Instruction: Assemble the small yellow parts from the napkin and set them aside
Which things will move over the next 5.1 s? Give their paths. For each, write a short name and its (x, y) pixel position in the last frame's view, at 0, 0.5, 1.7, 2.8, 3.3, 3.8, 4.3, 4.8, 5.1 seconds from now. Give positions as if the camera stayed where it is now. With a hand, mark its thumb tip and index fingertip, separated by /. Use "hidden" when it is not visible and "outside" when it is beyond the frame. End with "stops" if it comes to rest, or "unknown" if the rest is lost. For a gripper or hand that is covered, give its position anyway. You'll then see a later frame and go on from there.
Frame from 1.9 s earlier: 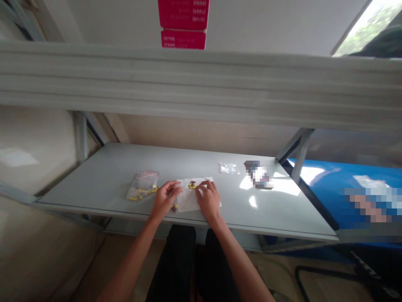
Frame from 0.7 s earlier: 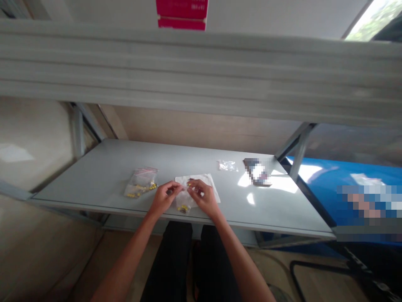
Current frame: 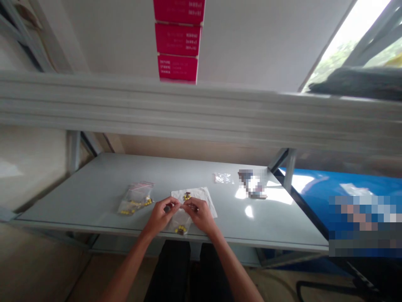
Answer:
small clear zip bag: (181, 221) (181, 220) (179, 220) (182, 221) (153, 200) (143, 194) hidden hidden hidden
small clear zip bag: (223, 179) (223, 179) (223, 179) (223, 179) (223, 179) (221, 179) (218, 178) (182, 205) (171, 210)
left hand: (180, 204)/(180, 206) (181, 206)/(181, 208) (180, 207)/(179, 207) (182, 207)/(184, 207) (149, 189)/(154, 194) (139, 188)/(138, 180) (166, 202)/(173, 201) (177, 198)/(178, 203) (176, 201)/(174, 193)
right hand: (184, 205)/(182, 208) (185, 206)/(183, 211) (184, 205)/(186, 215) (185, 206)/(181, 210) (187, 201)/(186, 214) (215, 178)/(215, 177) (220, 181)/(217, 180) (192, 192)/(187, 191) (191, 193)/(185, 191)

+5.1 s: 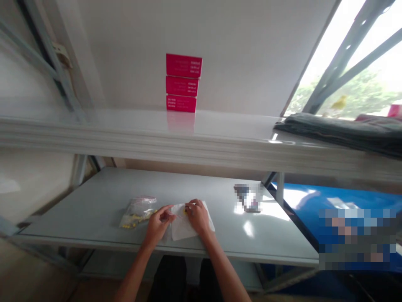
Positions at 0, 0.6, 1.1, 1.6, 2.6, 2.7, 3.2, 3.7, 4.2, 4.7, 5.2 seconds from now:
right hand: (190, 206)/(184, 204) (190, 207)/(187, 210) (189, 207)/(185, 209) (196, 209)/(193, 211) (195, 208)/(190, 206) (193, 209)/(190, 206) (188, 212)/(184, 212) (182, 216)/(176, 217) (189, 212)/(187, 214) (181, 215)/(180, 218) (185, 215)/(176, 210)

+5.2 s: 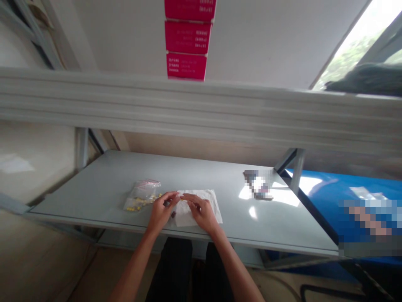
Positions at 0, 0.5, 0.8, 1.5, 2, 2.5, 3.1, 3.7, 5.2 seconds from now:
small clear zip bag: (176, 208) (175, 208) (177, 209) (176, 213) (175, 210) (177, 213) (176, 212) (178, 212) (184, 219)
left hand: (179, 197)/(179, 194) (177, 197)/(177, 194) (181, 200)/(181, 197) (182, 201)/(182, 198) (182, 201)/(182, 198) (183, 203)/(183, 199) (183, 200)/(183, 199) (181, 200)/(180, 198) (182, 203)/(183, 207)
right hand: (190, 202)/(180, 197) (193, 200)/(188, 198) (191, 199)/(188, 200) (195, 200)/(189, 195) (192, 200)/(189, 200) (185, 203)/(181, 206) (198, 198)/(194, 199) (188, 206)/(183, 203) (187, 205)/(185, 209)

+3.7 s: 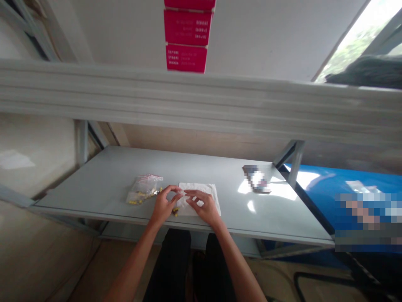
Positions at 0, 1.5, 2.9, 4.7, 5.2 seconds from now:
small clear zip bag: (179, 205) (185, 211) (182, 211) (152, 186) hidden
left hand: (182, 194)/(181, 192) (183, 197)/(184, 200) (185, 198)/(184, 201) (148, 177)/(146, 172) (147, 188)/(148, 175)
right hand: (188, 199)/(184, 197) (187, 198)/(186, 202) (188, 198)/(189, 205) (191, 192)/(188, 204) (194, 191)/(191, 203)

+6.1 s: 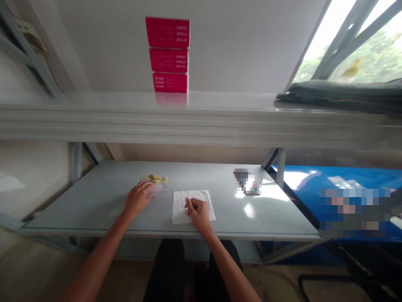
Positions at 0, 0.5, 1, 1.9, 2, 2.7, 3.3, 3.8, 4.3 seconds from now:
small clear zip bag: hidden (151, 192) (179, 202) (177, 201) (178, 201) (182, 202) (181, 200) (182, 200) (184, 197)
left hand: (154, 194)/(156, 187) (156, 197)/(158, 197) (180, 209)/(180, 211) (179, 209)/(181, 213) (179, 208)/(181, 213) (181, 208)/(183, 212) (174, 196)/(175, 193) (175, 192)/(176, 189) (176, 189)/(175, 185)
right hand: (187, 198)/(185, 210) (185, 200)/(183, 212) (182, 204)/(179, 209) (185, 206)/(179, 204) (186, 206)/(180, 203) (189, 199)/(184, 201) (192, 193)/(188, 196) (192, 195)/(190, 196) (194, 195)/(192, 198)

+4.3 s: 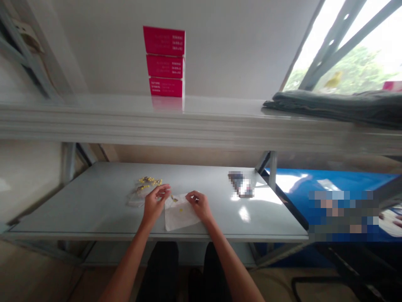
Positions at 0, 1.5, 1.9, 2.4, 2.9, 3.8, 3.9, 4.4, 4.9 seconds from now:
small clear zip bag: (178, 199) (183, 202) (216, 199) (216, 191) stops
small clear zip bag: hidden hidden hidden hidden (142, 195) (163, 205) (165, 206) (164, 209) (170, 200)
left hand: (170, 191)/(170, 187) (172, 202)/(172, 199) (162, 201)/(168, 197) (148, 198)/(153, 192) (143, 197)/(144, 190) (166, 203)/(166, 201) (165, 204)/(167, 200) (162, 205)/(164, 206) (163, 198)/(162, 189)
right hand: (188, 197)/(186, 199) (194, 192)/(192, 195) (221, 191)/(224, 189) (214, 202)/(209, 196) (199, 202)/(190, 197) (169, 201)/(166, 203) (169, 201)/(167, 204) (169, 204)/(166, 209) (177, 197)/(174, 200)

